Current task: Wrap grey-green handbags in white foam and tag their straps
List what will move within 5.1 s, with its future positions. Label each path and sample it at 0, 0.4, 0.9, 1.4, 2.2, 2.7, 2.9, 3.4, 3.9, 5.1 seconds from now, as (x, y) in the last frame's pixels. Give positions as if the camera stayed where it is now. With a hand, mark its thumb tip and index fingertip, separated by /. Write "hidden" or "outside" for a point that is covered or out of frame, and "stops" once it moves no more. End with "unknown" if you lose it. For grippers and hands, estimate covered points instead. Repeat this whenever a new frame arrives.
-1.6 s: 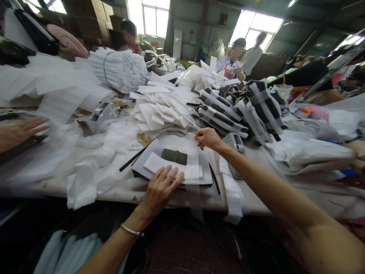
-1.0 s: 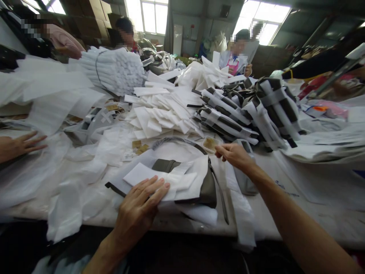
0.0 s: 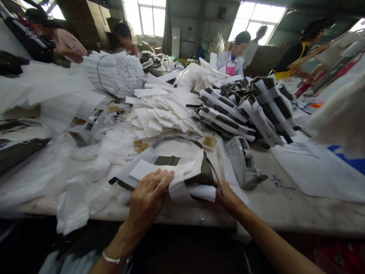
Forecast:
thin white foam strip: (180, 184) (193, 198) (198, 205) (197, 200) (197, 191) (203, 227) (203, 230) (203, 226) (202, 231) (205, 236)
left hand: (162, 186)/(172, 175) (175, 196)/(187, 186) (173, 198)/(190, 188) (175, 197)/(190, 187) (174, 197)/(189, 187) (175, 198)/(185, 186) (179, 199)/(186, 188) (191, 203)/(199, 193) (195, 203)/(199, 189) (193, 202)/(199, 198)
right hand: (201, 187)/(200, 190) (198, 215)/(197, 220) (205, 233)/(215, 242) (187, 170)/(189, 165) (192, 168)/(192, 167) (194, 199)/(188, 190) (195, 200)/(188, 191) (201, 197)/(190, 192) (196, 200)/(194, 195) (220, 235)/(201, 233)

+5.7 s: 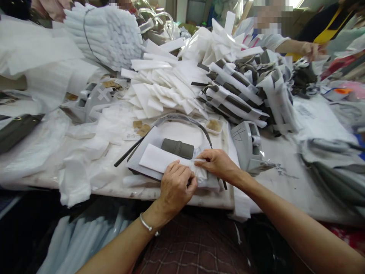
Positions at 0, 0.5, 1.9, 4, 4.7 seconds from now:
left hand: (193, 175)/(194, 180) (193, 176)/(197, 174) (200, 178)/(202, 171) (200, 182)/(196, 177) (203, 182)/(202, 172)
right hand: (196, 163)/(196, 165) (197, 163)/(199, 161) (266, 147)/(265, 151) unknown

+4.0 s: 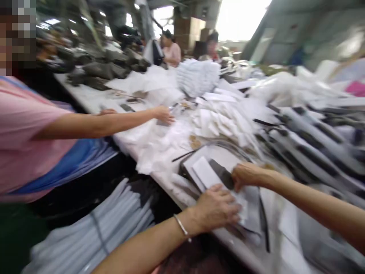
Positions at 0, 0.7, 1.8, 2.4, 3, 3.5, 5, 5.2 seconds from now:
grey-green handbag with white foam padding: (218, 183) (218, 183) (218, 183) (218, 183) (221, 177) (221, 178) (228, 187) (229, 188)
thin white foam strip: (242, 205) (242, 206) (244, 205) (245, 206) (246, 203) (245, 193) (257, 211) (256, 210)
left hand: (240, 219)/(236, 212) (244, 221)/(246, 211) (242, 222)/(246, 210) (244, 220)/(243, 205) (241, 204)/(246, 197) (202, 175)/(209, 166) (200, 190)/(207, 190) (199, 195)/(208, 193)

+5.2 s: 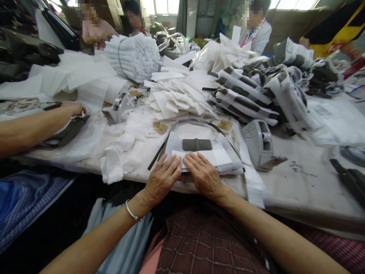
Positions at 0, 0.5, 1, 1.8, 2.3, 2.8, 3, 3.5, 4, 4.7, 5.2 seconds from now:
grey-green handbag with white foam padding: (198, 153) (198, 153) (198, 153) (192, 152) (189, 156) stops
thin white foam strip: (221, 158) (221, 157) (221, 154) (217, 152) (213, 161) (216, 160) (216, 160) (216, 160) (216, 160) (216, 160) hidden
thin white foam strip: hidden hidden hidden hidden (252, 178) (252, 178) (252, 179) (250, 177) (251, 174) (218, 184) (150, 171)
left hand: (175, 172)/(183, 166) (175, 170)/(182, 162) (177, 170)/(186, 160) (171, 165)/(179, 157) (164, 170)/(174, 162) (167, 171)/(177, 164) stops
right hand: (192, 170)/(182, 159) (183, 176)/(182, 158) (188, 167)/(184, 157) (181, 162)/(178, 158) (252, 158)/(253, 160) (246, 156)/(246, 160) (250, 156)/(247, 159) (242, 156)/(243, 158) (247, 149)/(247, 153) (196, 249)/(197, 253) (132, 147)/(137, 144)

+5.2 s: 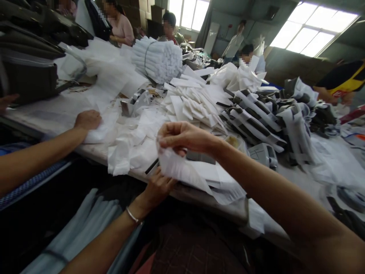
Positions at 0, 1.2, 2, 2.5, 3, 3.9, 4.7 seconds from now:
grey-green handbag with white foam padding: (198, 166) (198, 166) (198, 167) (198, 163) (196, 165) (202, 152) (213, 163)
thin white foam strip: hidden hidden hidden (221, 167) (208, 165) (210, 150) (236, 172)
thin white foam strip: (185, 172) (203, 161) (181, 151) (173, 146) (165, 154) (170, 154) (196, 182)
right hand: (162, 145)/(164, 142) (207, 179)/(213, 175) (184, 161)/(182, 142) (230, 132)/(230, 136) (188, 136)/(183, 129) (174, 182)/(173, 175) (198, 223)/(199, 231)

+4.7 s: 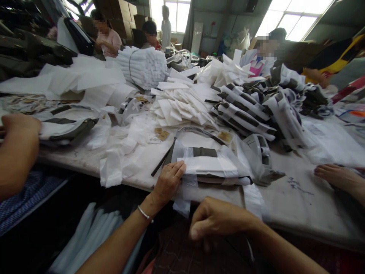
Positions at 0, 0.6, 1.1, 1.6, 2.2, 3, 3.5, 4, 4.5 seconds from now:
thin white foam strip: (185, 183) (186, 178) (183, 178) (182, 178) (182, 172) (184, 168) (185, 188) (186, 181) (184, 162)
left hand: (176, 176)/(187, 166) (178, 176)/(190, 168) (175, 176)/(186, 170) (175, 176)/(183, 170) (170, 180)/(183, 168) (181, 179)/(187, 175) (185, 175)/(190, 173) (186, 177)/(189, 173) (183, 168)/(182, 158)
right hand: (188, 224)/(192, 232) (191, 153)/(182, 151) (186, 160)/(183, 163) (187, 182)/(179, 178) (186, 178)/(186, 177) (187, 204)/(180, 200) (188, 200)/(181, 204) (190, 187)/(184, 192) (186, 166)/(187, 168)

